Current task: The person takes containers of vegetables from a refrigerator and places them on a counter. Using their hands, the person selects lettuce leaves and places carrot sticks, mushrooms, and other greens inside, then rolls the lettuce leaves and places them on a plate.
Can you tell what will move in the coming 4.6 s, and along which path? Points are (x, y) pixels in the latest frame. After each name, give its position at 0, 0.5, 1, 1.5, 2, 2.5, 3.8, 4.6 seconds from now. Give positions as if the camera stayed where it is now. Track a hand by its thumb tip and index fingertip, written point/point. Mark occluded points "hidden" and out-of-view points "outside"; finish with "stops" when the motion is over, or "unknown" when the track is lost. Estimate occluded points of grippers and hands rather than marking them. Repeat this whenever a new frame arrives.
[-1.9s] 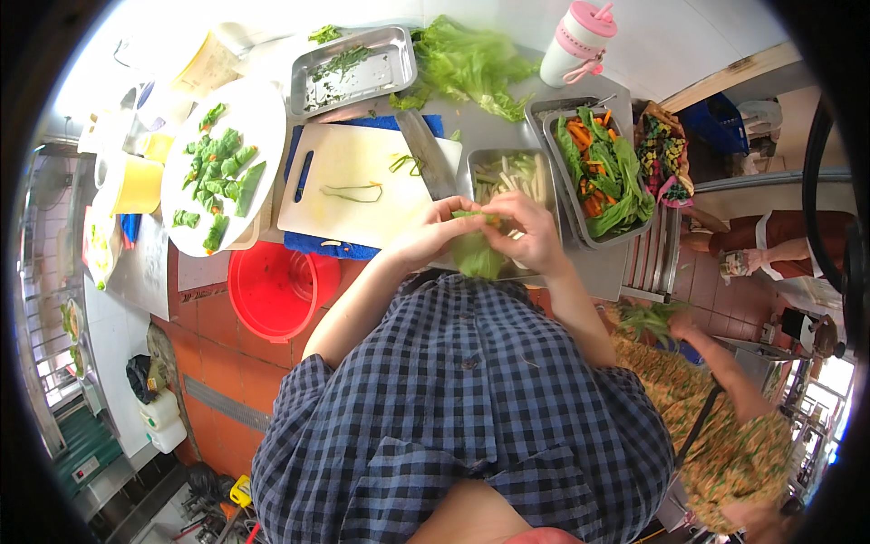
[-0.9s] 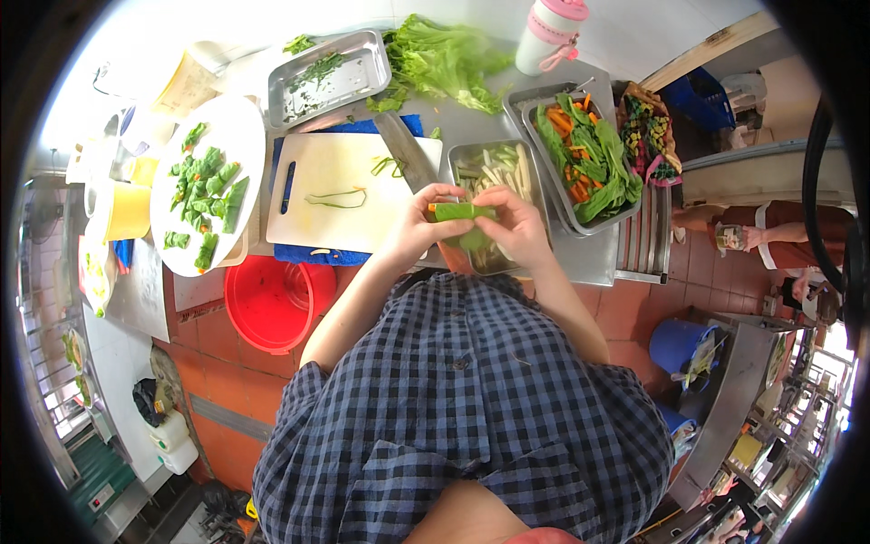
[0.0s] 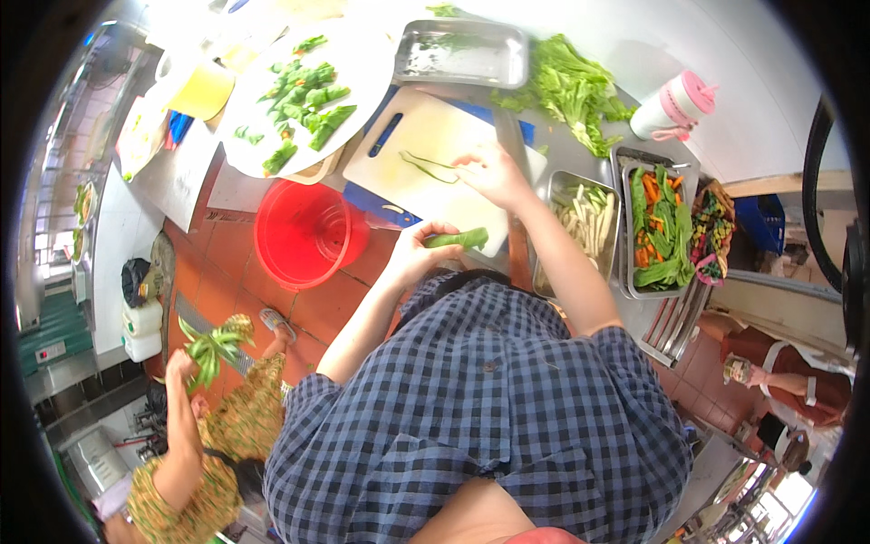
green leaf roll with vegetable filling: (457, 239) (403, 239) (388, 218) (418, 203) (448, 180) (459, 203) (470, 190) (482, 219)
thin green onion strip: (430, 167) (435, 174) (432, 140) (438, 183) (454, 190) (469, 202) (468, 209) (482, 220)
left hand: (460, 249)/(455, 234) (414, 248)/(405, 233) (406, 227)/(395, 208) (433, 209)/(429, 183) (447, 193)/(446, 174) (455, 216)/(452, 195) (448, 194)/(450, 182) (474, 225)/(475, 213)
right hand: (461, 173)/(461, 168) (442, 140)/(444, 136) (413, 160)/(417, 157) (440, 196)/(445, 194) (462, 209)/(455, 215) (475, 191)/(470, 198) (480, 231)/(473, 236) (486, 235)/(480, 241)

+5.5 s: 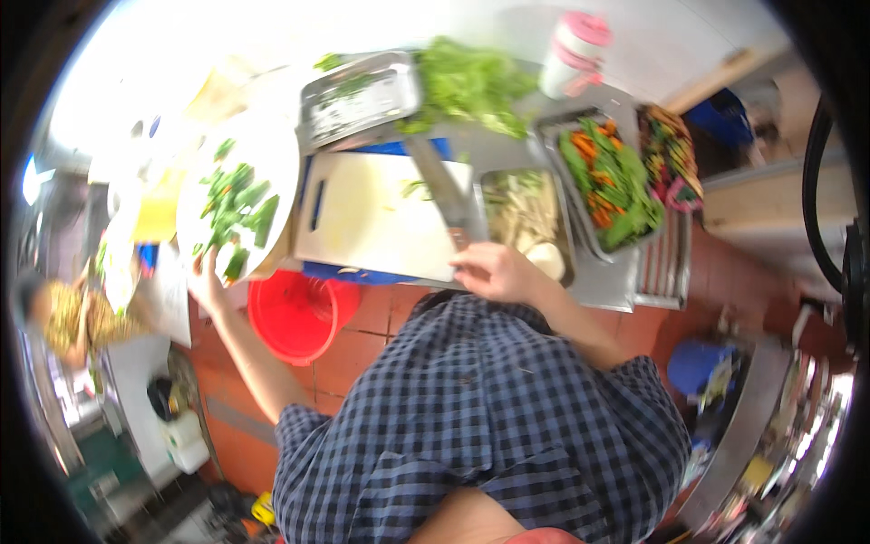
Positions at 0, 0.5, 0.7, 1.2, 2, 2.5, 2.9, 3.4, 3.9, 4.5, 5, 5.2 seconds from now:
broad green leaf: hidden (626, 224) (627, 223) (602, 153) (534, 258) (527, 255) (529, 269) (513, 274) (501, 271) (527, 282) (513, 280) (526, 273)
left hand: (216, 248)/(212, 246) (207, 252)/(193, 253) (234, 229)/(218, 222) (472, 225)/(488, 228) (552, 236)/(553, 237) (535, 226)/(537, 227) (536, 241)/(536, 241) (508, 241)/(508, 249) (485, 244)/(494, 247) (509, 249)/(516, 252) (499, 263)/(503, 254) (507, 260)/(510, 250)
right hand: (465, 275)/(461, 263) (629, 179)/(638, 177) (632, 178)/(636, 177) (630, 164)/(631, 159) (568, 225)/(566, 208) (580, 222)/(583, 208) (540, 230)/(540, 227) (587, 158)/(587, 155) (590, 152)/(596, 143) (532, 259)/(527, 245) (555, 224)/(555, 218) (545, 254)/(547, 243)

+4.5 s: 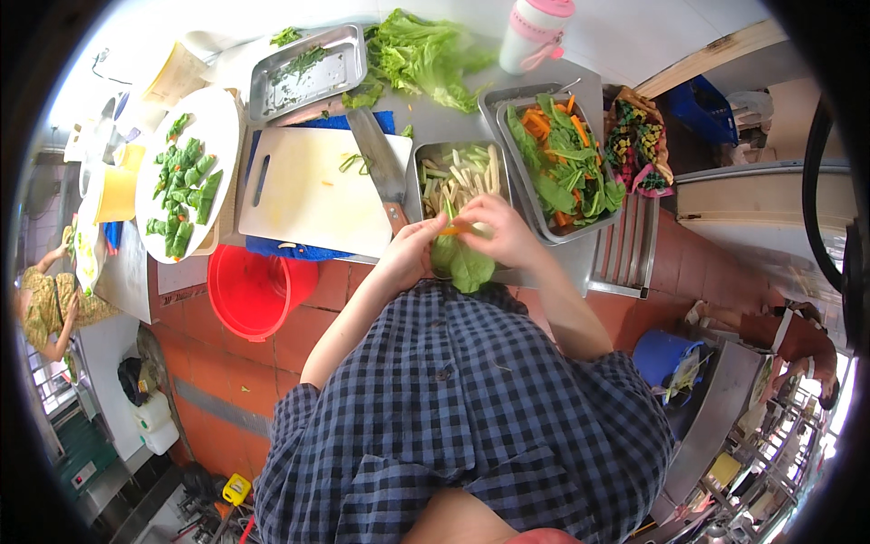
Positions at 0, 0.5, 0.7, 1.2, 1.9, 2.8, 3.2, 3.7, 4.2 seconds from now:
broad green leaf: (465, 260) (451, 257) (464, 251) (460, 260) (467, 257) (477, 258) (477, 256) (485, 244) (485, 243)
orange carrot stick: (454, 230) (442, 238) (450, 233) (447, 239) (448, 241) (457, 238) (470, 242) (474, 233) (471, 232)
pale vegetable stick: hidden hidden (473, 232) (450, 250) (454, 248) (463, 246) (484, 244) (489, 235) (485, 235)
left hand: (444, 224)/(452, 228) (433, 239)/(438, 230) (441, 236)/(445, 226) (439, 244)/(440, 231) (462, 251)/(450, 229) (470, 253)/(457, 220) (473, 247)/(469, 226) (480, 241)/(477, 215) (475, 240)/(472, 215)
right hand: (466, 235)/(460, 221) (496, 199)/(497, 194) (479, 230)/(482, 219) (470, 177)/(471, 167) (444, 164)/(453, 151) (475, 238)/(474, 231) (485, 250)/(476, 232) (555, 121)/(554, 116) (544, 132)/(539, 126)

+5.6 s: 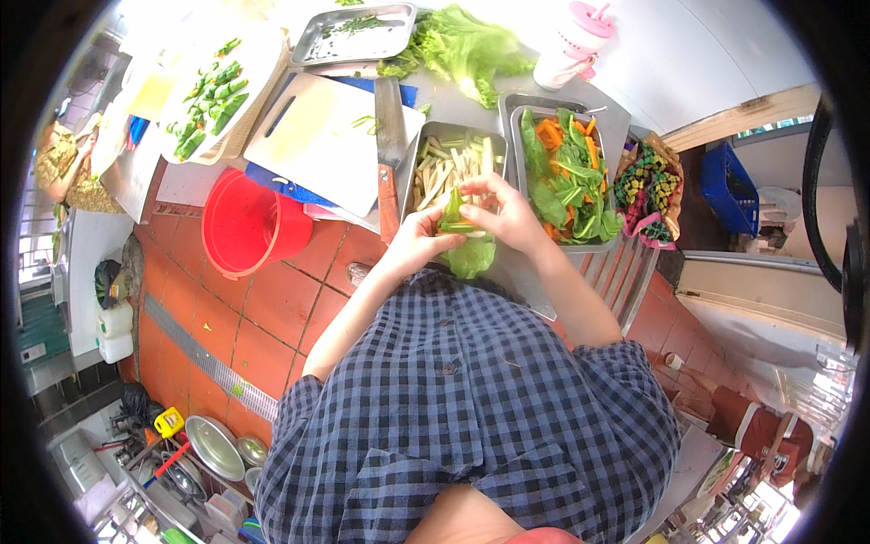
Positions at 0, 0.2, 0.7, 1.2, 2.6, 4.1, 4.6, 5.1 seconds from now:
broad green leaf: (466, 245) (463, 245) (463, 241) (467, 238) (454, 218) (453, 238) (460, 241) (477, 232)
left hand: (461, 237)/(467, 215) (460, 234)/(466, 218) (459, 225)/(466, 209) (465, 232)/(463, 214) (452, 217)/(457, 202) (451, 244)/(447, 210) (457, 246)/(454, 211) (474, 237)/(471, 203)
right hand: (464, 214)/(464, 196) (464, 220)/(461, 209) (480, 231)/(467, 219) (475, 231)/(467, 213) (471, 225)/(467, 207) (582, 145)/(588, 150) (593, 156)/(603, 163) (595, 147)/(593, 142)

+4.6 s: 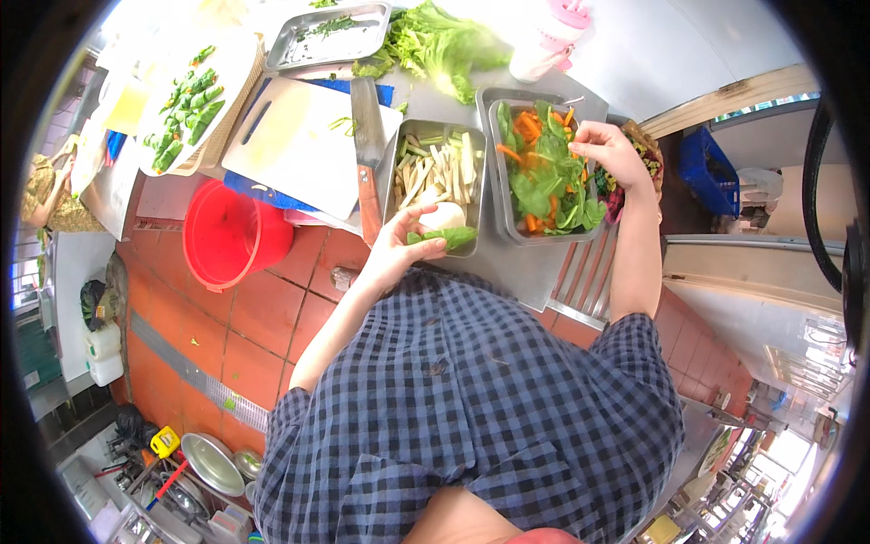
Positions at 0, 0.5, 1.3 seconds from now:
broad green leaf: (443, 238) (460, 228) (456, 234)
left hand: (441, 243)/(436, 208) (457, 232)/(453, 199) (454, 237)/(450, 209)
right hand: (572, 145)/(582, 151) (573, 137)/(572, 131) (579, 175)/(584, 165)

